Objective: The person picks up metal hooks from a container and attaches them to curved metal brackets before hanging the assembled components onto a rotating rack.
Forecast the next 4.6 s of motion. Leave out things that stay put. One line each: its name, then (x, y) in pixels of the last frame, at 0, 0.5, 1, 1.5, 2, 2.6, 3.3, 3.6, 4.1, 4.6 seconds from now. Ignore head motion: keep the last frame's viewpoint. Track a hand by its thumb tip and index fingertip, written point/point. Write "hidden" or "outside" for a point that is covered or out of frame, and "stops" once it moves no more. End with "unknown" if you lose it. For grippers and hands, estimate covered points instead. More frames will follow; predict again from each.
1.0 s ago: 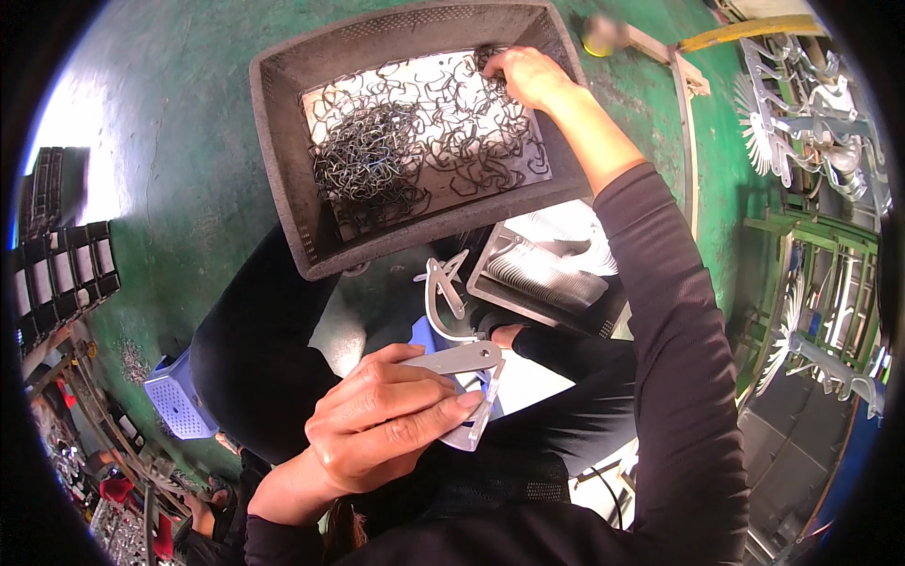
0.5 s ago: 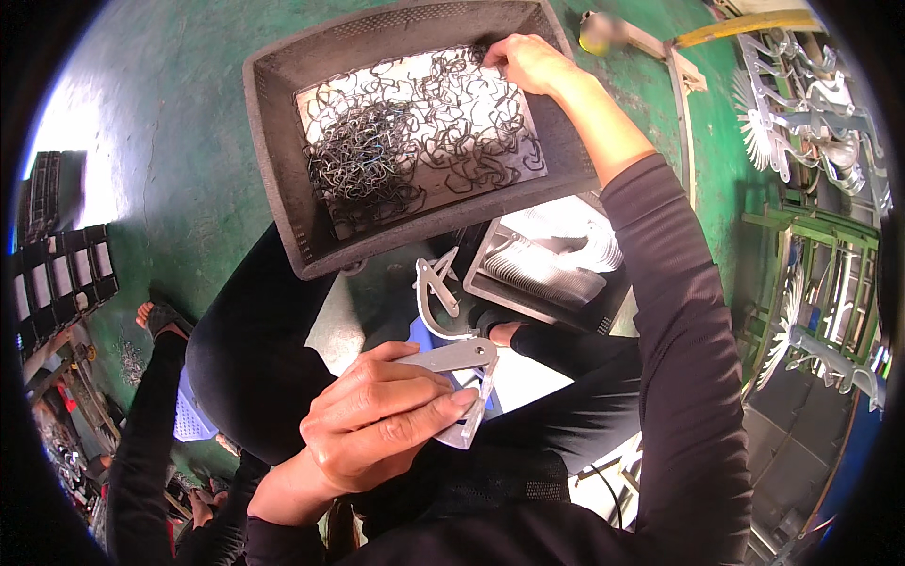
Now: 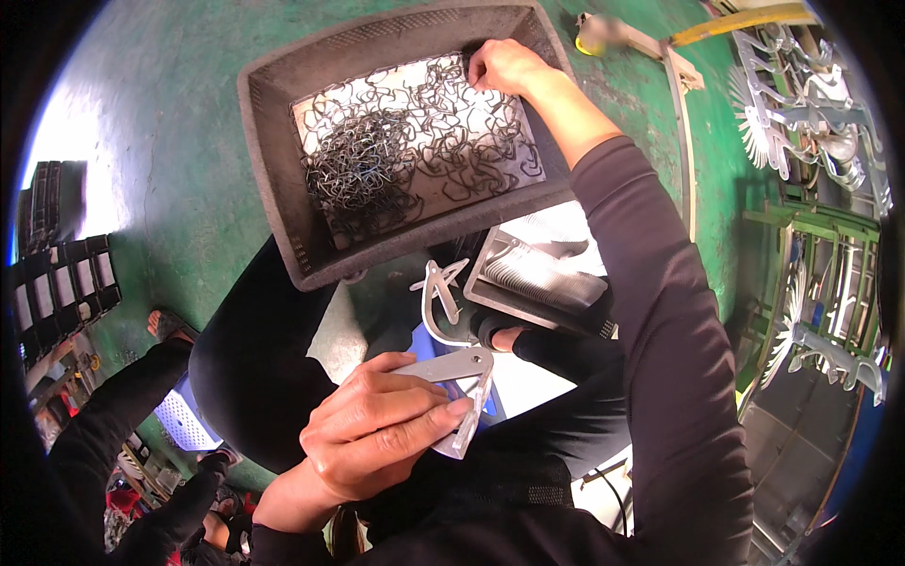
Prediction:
curved metal bracket: (450, 365) (444, 364) (443, 366) (460, 372) (453, 349) (380, 386) (499, 545) (513, 546) (480, 473) (482, 472)
chain of linked metal brackets: (440, 297) (430, 304) (432, 300) (444, 331) (482, 376) (460, 437) (553, 539) (489, 515) (421, 382) (421, 371)
small dark wire hook: hidden hidden (493, 64) (501, 86) (528, 373) (530, 455) (515, 454) hidden hidden hidden
left hand: (448, 417)/(467, 407) (444, 416)/(461, 404) (442, 417)/(459, 408) (434, 403)/(443, 391) (447, 386)/(440, 376) (389, 434)/(399, 395) outside/(503, 519) outside/(525, 549) (431, 556)/(496, 466) (435, 551)/(512, 466)
right hand: (480, 85)/(476, 79) (514, 83)/(509, 79) (503, 65)/(503, 65) (502, 90)/(508, 77) (555, 375)/(587, 320) (548, 458)/(605, 447) (521, 455)/(569, 455) (659, 288)/(659, 274) (503, 68)/(494, 67) (499, 69)/(498, 65)

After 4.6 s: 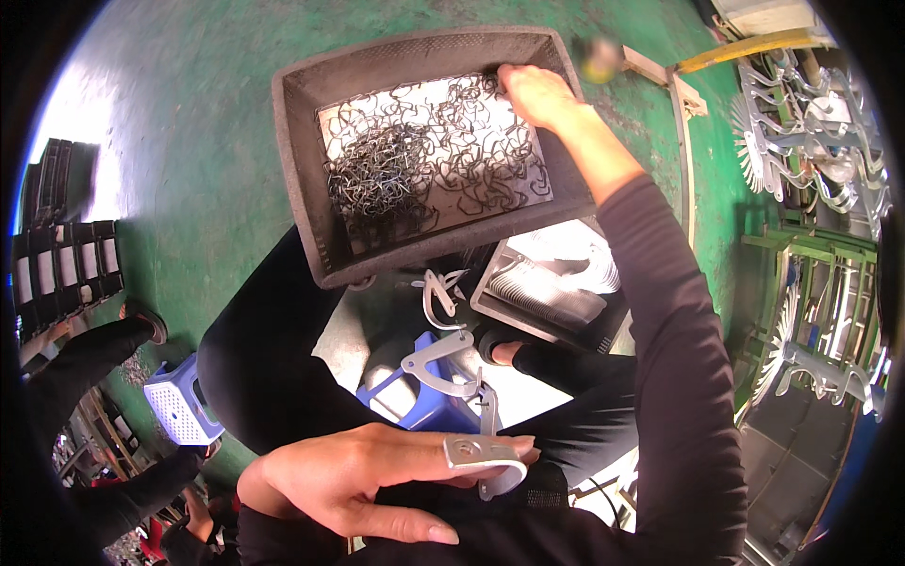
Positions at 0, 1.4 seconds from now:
curved metal bracket: (495, 458) outside
chain of linked metal brackets: (441, 364) outside
small dark wire hook: (501, 76) outside
left hand: (447, 537)/(523, 452) outside/(671, 563)
right hand: (513, 91)/(511, 87) outside

